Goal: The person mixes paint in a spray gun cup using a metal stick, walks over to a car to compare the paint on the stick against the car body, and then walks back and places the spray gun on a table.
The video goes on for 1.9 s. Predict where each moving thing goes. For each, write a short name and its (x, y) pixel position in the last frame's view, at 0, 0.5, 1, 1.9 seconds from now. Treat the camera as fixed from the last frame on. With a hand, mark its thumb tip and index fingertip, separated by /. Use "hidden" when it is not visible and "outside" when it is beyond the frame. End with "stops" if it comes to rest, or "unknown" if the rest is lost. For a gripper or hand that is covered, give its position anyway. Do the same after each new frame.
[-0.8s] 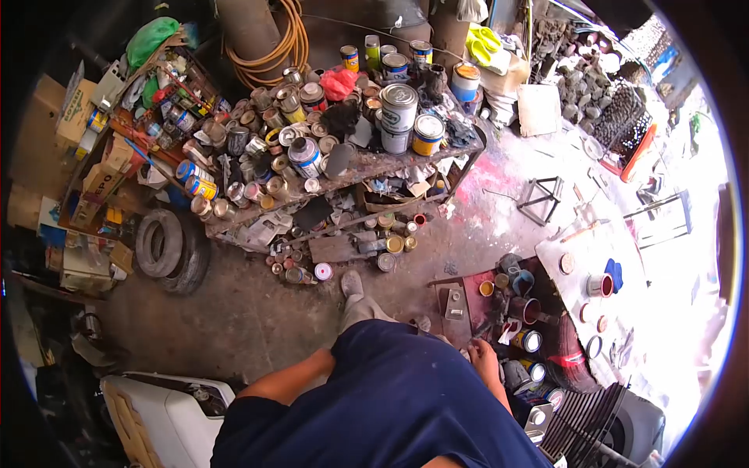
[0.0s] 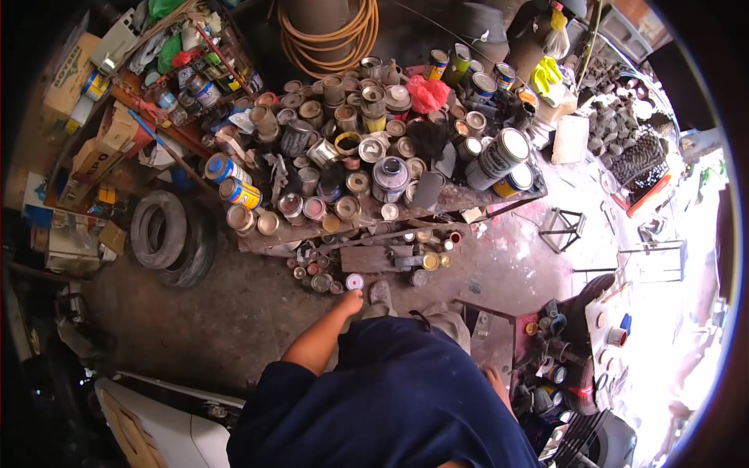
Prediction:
left hand: (361, 299)/(360, 296) (347, 309)/(347, 307) (348, 297)/(348, 294) (347, 302)/(346, 299)
right hand: (477, 377)/(482, 364) (493, 431)/(487, 420) (490, 442)/(484, 435) (485, 440)/(484, 440)

